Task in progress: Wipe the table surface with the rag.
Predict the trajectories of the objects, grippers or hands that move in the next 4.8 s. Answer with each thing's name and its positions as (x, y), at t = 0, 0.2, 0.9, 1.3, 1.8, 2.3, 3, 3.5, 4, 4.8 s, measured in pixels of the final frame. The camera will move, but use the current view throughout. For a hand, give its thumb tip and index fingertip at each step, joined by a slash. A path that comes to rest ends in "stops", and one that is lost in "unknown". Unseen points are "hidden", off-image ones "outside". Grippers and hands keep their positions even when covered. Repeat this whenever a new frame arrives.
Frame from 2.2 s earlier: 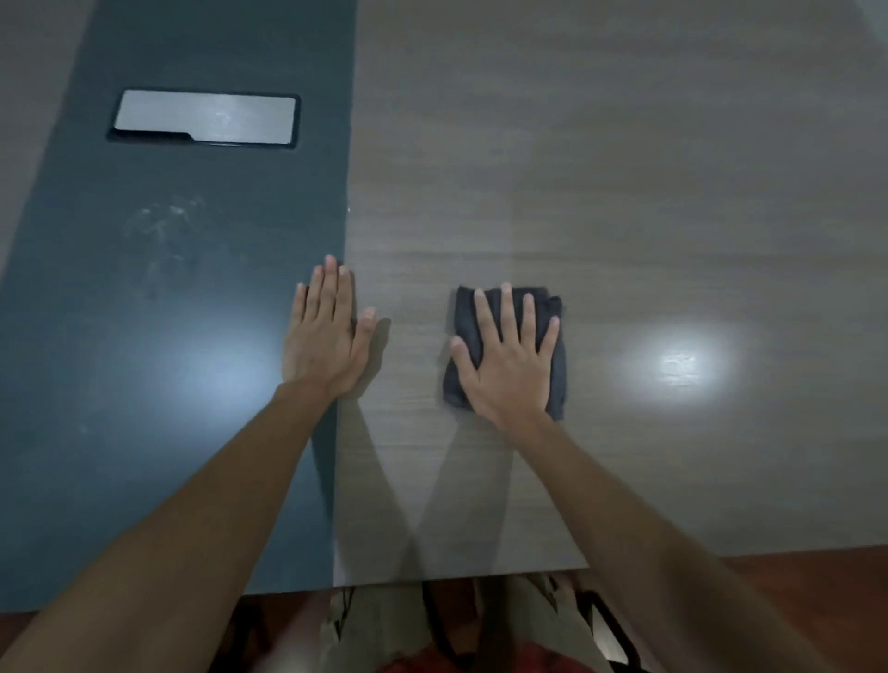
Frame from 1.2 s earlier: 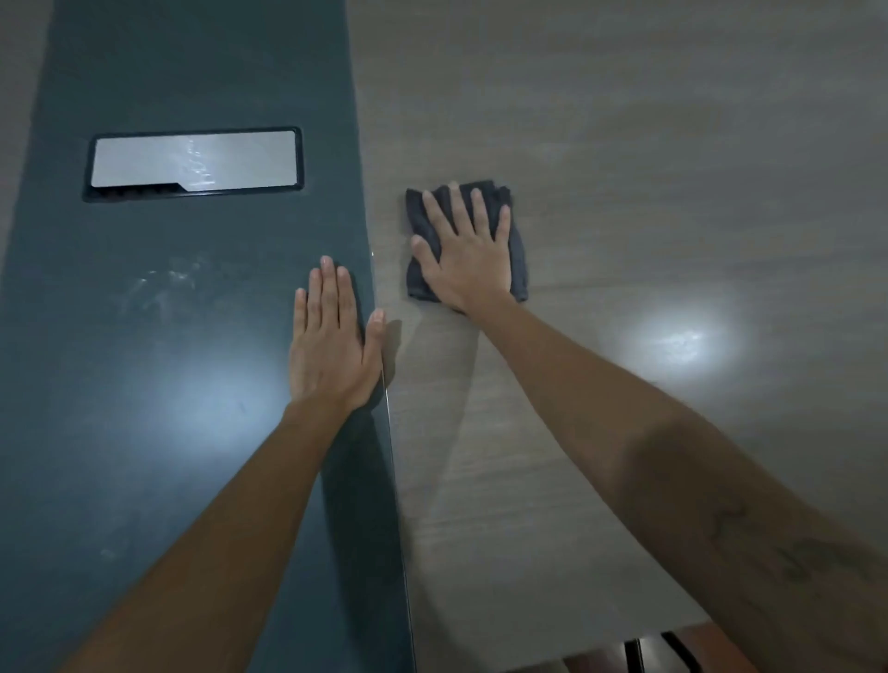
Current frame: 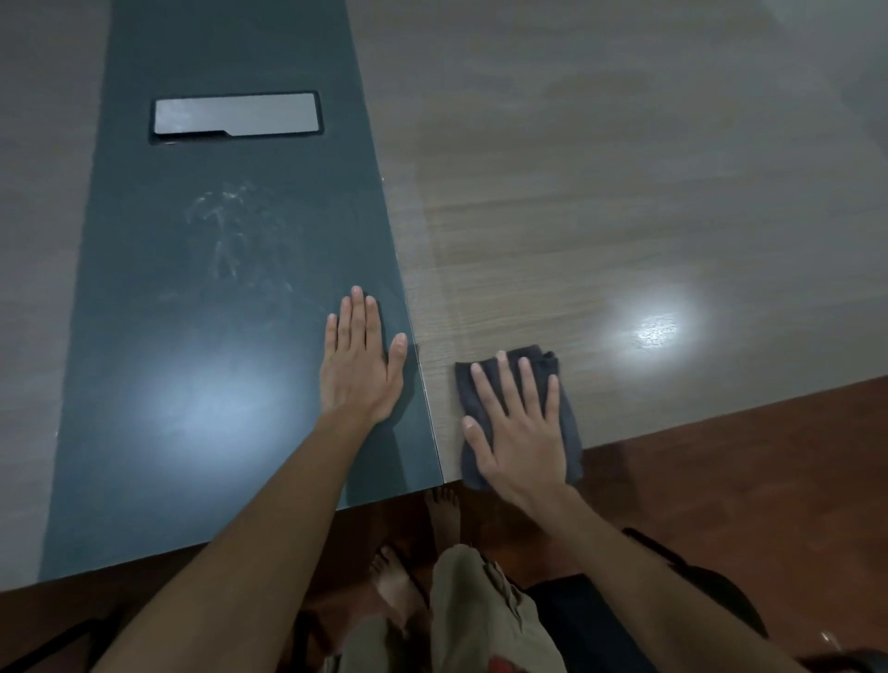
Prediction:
dark gray rag: (518, 416) (492, 408) (431, 235) (403, 127) (398, 132) (429, 107) (514, 79) (440, 106) (401, 101) (398, 76)
left hand: (395, 333)/(361, 296) (378, 306)/(344, 272) (343, 182)/(315, 154) (327, 117)/(301, 92) (326, 112)/(301, 90) (360, 105)/(335, 84) (361, 96)/(332, 80) (327, 90)/(294, 79) stops
right hand: (470, 417)/(482, 366) (446, 410)/(456, 359) (396, 233)/(400, 200) (372, 119)/(376, 91) (368, 128)/(372, 101) (401, 100)/(402, 76) (480, 66)/(492, 47) (414, 109)/(399, 93) (378, 100)/(365, 82) (371, 75)/(363, 56)

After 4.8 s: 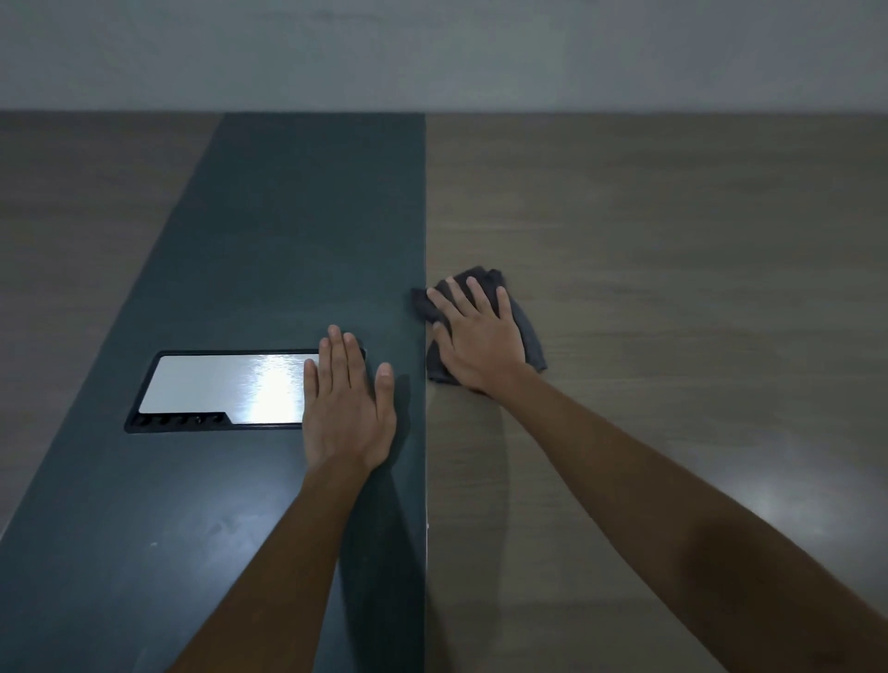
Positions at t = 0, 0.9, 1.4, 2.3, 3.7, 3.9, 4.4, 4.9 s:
dark gray rag: (479, 326) (476, 345) (755, 384) (543, 457) (555, 579) outside outside hidden
left hand: (380, 368)/(342, 333) (385, 364)/(341, 332) (434, 343)/(385, 310) (407, 422)/(379, 378) (403, 529)/(373, 462) (413, 605)/(381, 513) outside outside
right hand: (441, 328)/(437, 295) (430, 343)/(429, 306) (687, 368)/(688, 331) (486, 440)/(489, 392) (487, 511)/(502, 453) (469, 638)/(482, 559) outside outside

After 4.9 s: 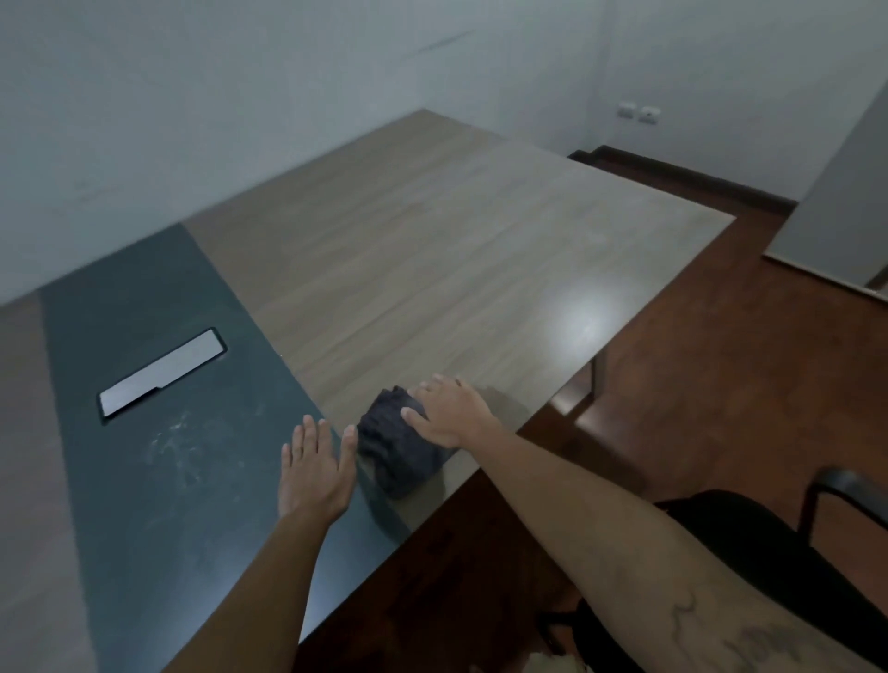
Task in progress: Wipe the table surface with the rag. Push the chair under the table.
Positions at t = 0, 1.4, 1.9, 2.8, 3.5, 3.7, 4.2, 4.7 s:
dark gray rag: (402, 441) (431, 443) stops
black mesh-back office chair: (735, 576) (735, 576) outside outside outside outside (749, 524) (719, 469)
left hand: (350, 432)/(318, 418) outside outside outside outside outside (629, 661)/(617, 568) (596, 572)/(564, 486)
right hand: (405, 407)/(418, 391) outside outside outside outside outside outside (858, 350)/outside

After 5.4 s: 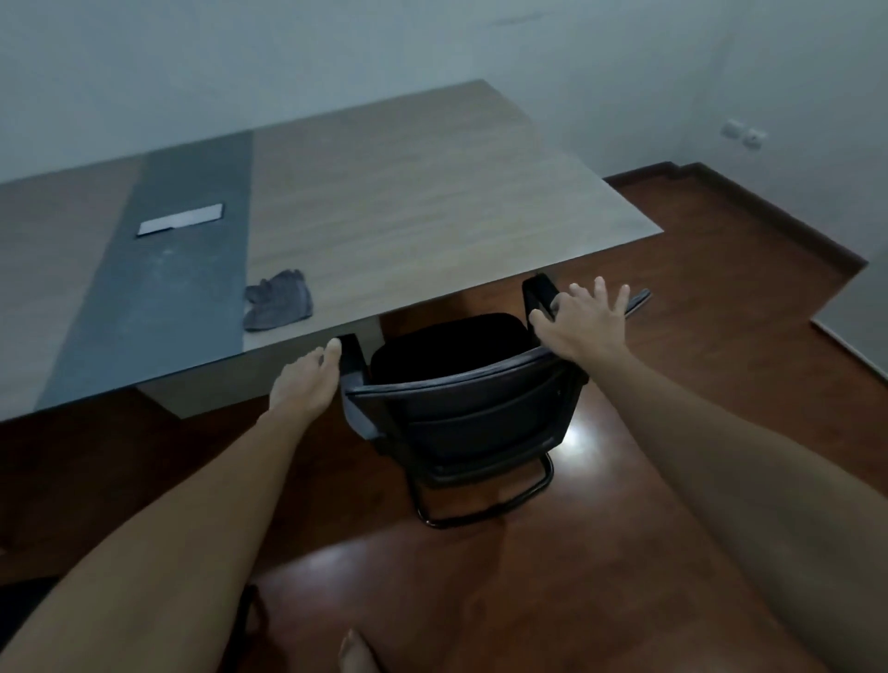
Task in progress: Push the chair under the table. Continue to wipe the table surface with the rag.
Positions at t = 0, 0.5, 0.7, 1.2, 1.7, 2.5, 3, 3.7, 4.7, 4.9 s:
dark gray rag: (277, 301) (277, 301) (277, 301) (277, 301) (277, 301) (277, 301) (277, 301) (258, 295) (178, 322) (174, 350)
black mesh-back office chair: (472, 402) (479, 400) (471, 390) (469, 363) (464, 353) (460, 358) (463, 369) stops
left hand: (336, 342)/(328, 354) (401, 338)/(370, 324) (394, 324)/(361, 306) (392, 280)/(362, 266) (382, 262)/(359, 248) (375, 266)/(352, 260) (218, 272)/(204, 261) (139, 336)/(123, 327) (75, 353)/(52, 353) (73, 352)/(53, 352)
right hand: (536, 311)/(555, 308) (541, 304)/(554, 294) (532, 291)/(544, 282) (518, 250)/(530, 245) (508, 238)/(519, 234) (471, 250)/(493, 254) (289, 241)/(324, 233) (228, 298)/(247, 286) (149, 324)/(162, 304) (151, 350)/(160, 326)

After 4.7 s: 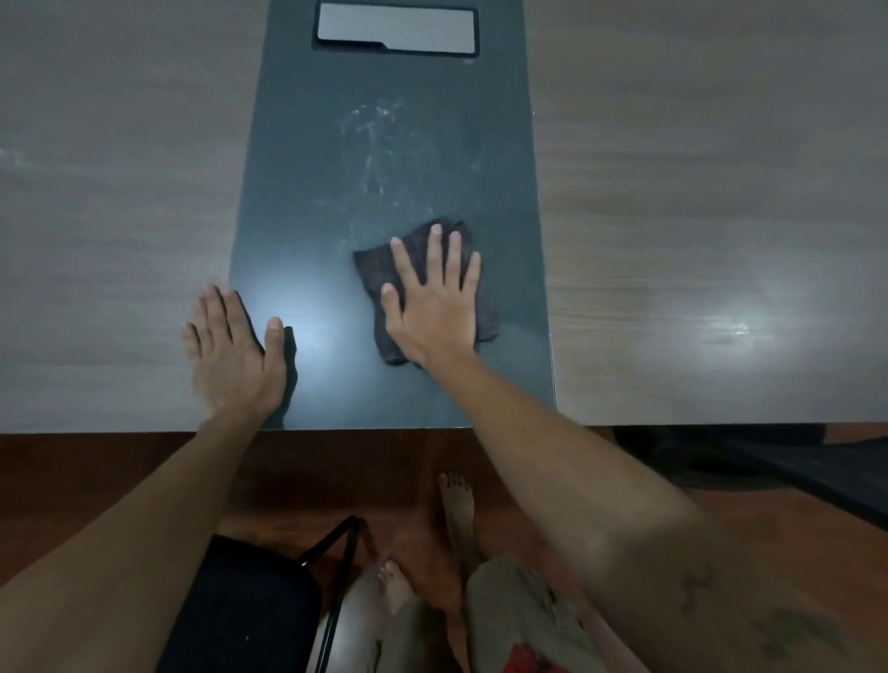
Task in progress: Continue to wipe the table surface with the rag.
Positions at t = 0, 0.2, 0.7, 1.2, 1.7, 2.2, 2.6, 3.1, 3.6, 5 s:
dark gray rag: (426, 293) (424, 352) (496, 330) (403, 382) (485, 378) (452, 377) (510, 351) (512, 206) (512, 110) (502, 68)
left hand: (271, 321)/(222, 294) (270, 321)/(224, 292) (207, 349)/(180, 308) (208, 349)/(182, 307) (210, 349)/(177, 306) (213, 347)/(181, 305) (221, 336)/(188, 295) (245, 193)/(214, 164) (261, 102)/(224, 80) (268, 75)/(228, 55)
right hand: (390, 294)/(403, 249) (399, 356)/(408, 305) (453, 321)/(484, 280) (383, 389)/(390, 339) (434, 380)/(459, 333) (422, 388)/(439, 338) (466, 334)/(496, 294) (472, 186)/(500, 152) (473, 85)/(499, 53) (480, 46)/(486, 25)

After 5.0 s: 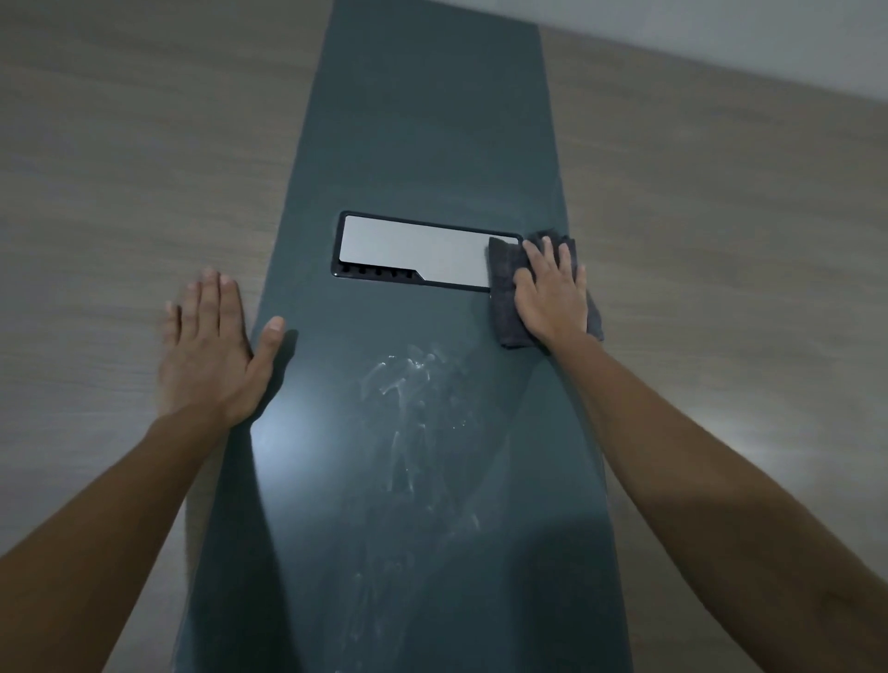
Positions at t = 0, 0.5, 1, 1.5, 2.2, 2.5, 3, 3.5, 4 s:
dark gray rag: (541, 290) (535, 267) (506, 276) (526, 283) (362, 281) (373, 250) (376, 257) (370, 274) (368, 303)
left hand: (272, 320)/(220, 278) (275, 310)/(225, 268) (276, 310)/(225, 269) (277, 309)/(228, 268) (261, 299)/(226, 261) (240, 284)/(200, 250) stops
right hand: (527, 281)/(530, 252) (520, 251)/(521, 226) (472, 263)/(487, 229) (500, 274)/(511, 235) (332, 275)/(334, 236) (341, 241)/(346, 207) (345, 245)/(343, 216) (337, 266)/(338, 237) (336, 288)/(333, 253)

